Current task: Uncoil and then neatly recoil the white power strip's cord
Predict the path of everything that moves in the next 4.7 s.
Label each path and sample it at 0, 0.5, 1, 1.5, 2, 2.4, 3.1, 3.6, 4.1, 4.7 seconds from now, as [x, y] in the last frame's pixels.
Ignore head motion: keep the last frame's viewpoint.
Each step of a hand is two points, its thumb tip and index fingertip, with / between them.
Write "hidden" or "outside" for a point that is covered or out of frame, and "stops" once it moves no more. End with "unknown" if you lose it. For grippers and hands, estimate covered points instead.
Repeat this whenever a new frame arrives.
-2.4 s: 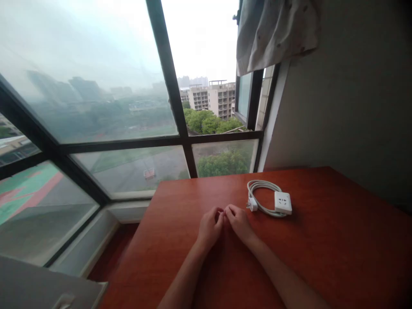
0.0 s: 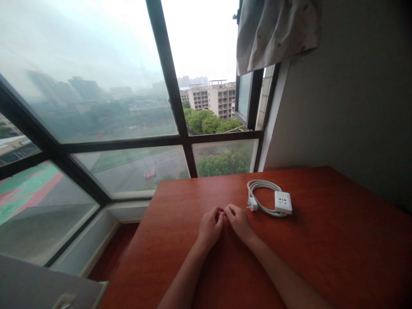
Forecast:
white power strip with cord: [283, 202] [283, 202] [283, 202] [283, 202] [283, 202] [283, 202] [283, 202] [283, 202] [283, 202] [257, 202]
left hand: [223, 214]/[225, 215] [223, 214]/[225, 215] [223, 214]/[225, 215] [223, 214]/[225, 214] [223, 214]/[225, 215] [223, 214]/[226, 214] [223, 214]/[226, 215] [223, 214]/[226, 214] [224, 216]/[225, 215] [215, 209]/[216, 207]
right hand: [226, 208]/[227, 218] [226, 208]/[227, 218] [226, 208]/[226, 218] [226, 208]/[227, 218] [226, 208]/[226, 218] [227, 209]/[226, 218] [227, 208]/[227, 218] [227, 208]/[227, 218] [264, 189]/[263, 188] [252, 199]/[255, 191]

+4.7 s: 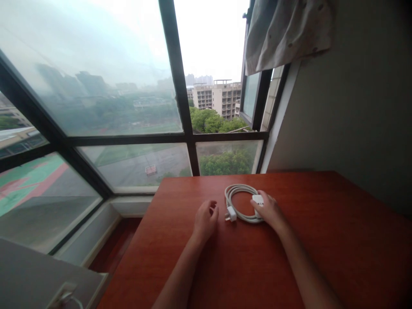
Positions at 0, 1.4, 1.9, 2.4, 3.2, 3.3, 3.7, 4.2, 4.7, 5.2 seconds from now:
white power strip with cord: [259, 203] [244, 201] [228, 210] [230, 211] [243, 198] [245, 198] [267, 193] [298, 196] [259, 194] [240, 202]
left hand: [217, 208]/[218, 205] [212, 200]/[209, 195] [215, 199]/[215, 199] [213, 199]/[215, 199] [205, 212]/[204, 213] [205, 213]/[204, 213] [200, 204]/[198, 200] [167, 194]/[170, 191] [173, 194]/[175, 191] [191, 191]/[189, 189]
right hand: [255, 200]/[258, 192] [242, 204]/[245, 189] [225, 215]/[223, 201] [224, 220]/[225, 198] [240, 202]/[237, 191] [241, 201]/[238, 191] [266, 189]/[263, 184] [292, 186]/[293, 188] [266, 185]/[255, 186] [235, 202]/[238, 193]

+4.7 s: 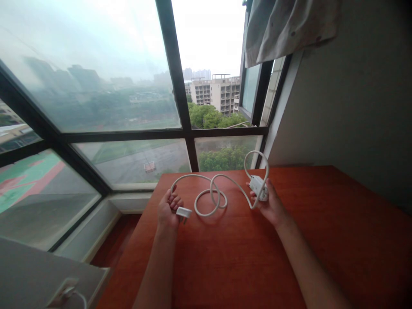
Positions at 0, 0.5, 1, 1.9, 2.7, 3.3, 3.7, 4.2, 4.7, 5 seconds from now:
white power strip with cord: [259, 189] [240, 197] [239, 198] [236, 199] [229, 201] [227, 201] [228, 203] [236, 200] [238, 193] [237, 193]
left hand: [172, 191]/[174, 188] [190, 187]/[188, 185] [199, 190]/[194, 184] [205, 195]/[200, 188] [200, 198]/[199, 195] unknown
right hand: [265, 181]/[255, 181] [234, 197]/[237, 189] [233, 198]/[237, 189] [230, 201]/[234, 190] [211, 215]/[214, 194] [211, 199]/[212, 191] [209, 201]/[210, 197] [216, 197]/[219, 198] [243, 193]/[242, 186] [238, 198]/[239, 187]

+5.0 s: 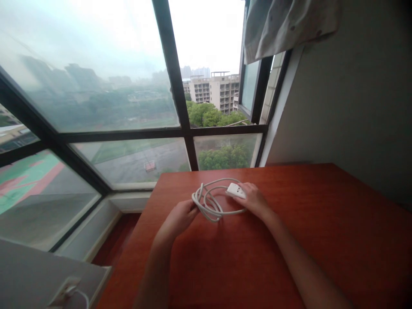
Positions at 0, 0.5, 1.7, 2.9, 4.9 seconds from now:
white power strip with cord: [236, 191] [306, 184] [214, 202] [199, 211] [362, 243]
left hand: [201, 207]/[203, 214] [173, 208]/[177, 208] [182, 204]/[190, 188] [186, 204]/[191, 191] [168, 201]/[174, 195]
right hand: [237, 196]/[238, 185] [310, 179]/[306, 180] unknown

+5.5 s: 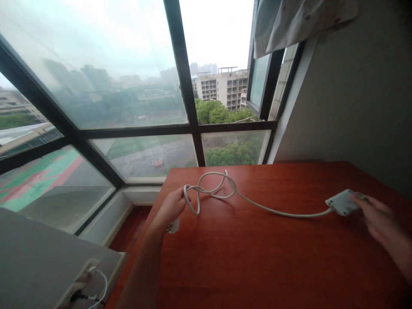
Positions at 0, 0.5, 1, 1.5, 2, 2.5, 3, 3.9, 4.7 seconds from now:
white power strip with cord: [343, 203] [312, 190] [314, 191] [311, 191] [308, 190] [309, 190] [311, 190] [307, 192] [306, 192]
left hand: [185, 199]/[191, 199] [195, 197]/[194, 198] [203, 194]/[200, 195] [202, 197]/[202, 202] [200, 201]/[207, 193] [219, 200]/[219, 197] [204, 184]/[203, 177] [202, 190]/[206, 189] [210, 190]/[208, 183]

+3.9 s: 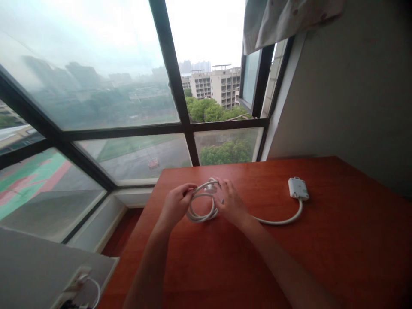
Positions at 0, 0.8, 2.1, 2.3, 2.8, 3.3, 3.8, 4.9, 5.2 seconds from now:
white power strip with cord: [298, 189] [297, 188] [201, 200] [200, 199] [194, 189] [212, 196] [217, 205] [260, 208] [278, 206]
left hand: [195, 191]/[199, 190] [203, 191]/[201, 184] [196, 188]/[196, 189] [194, 188]/[196, 187] [197, 192]/[198, 188] [199, 192]/[202, 190] [198, 194]/[202, 192] [182, 188]/[183, 187] [193, 190]/[195, 190]
right hand: [216, 195]/[215, 178] [285, 188]/[297, 180] [199, 206]/[197, 195] [199, 205]/[198, 196] [211, 186]/[211, 193] [221, 179]/[218, 178] [220, 188]/[217, 192] [257, 200]/[253, 199] [276, 199]/[274, 196]

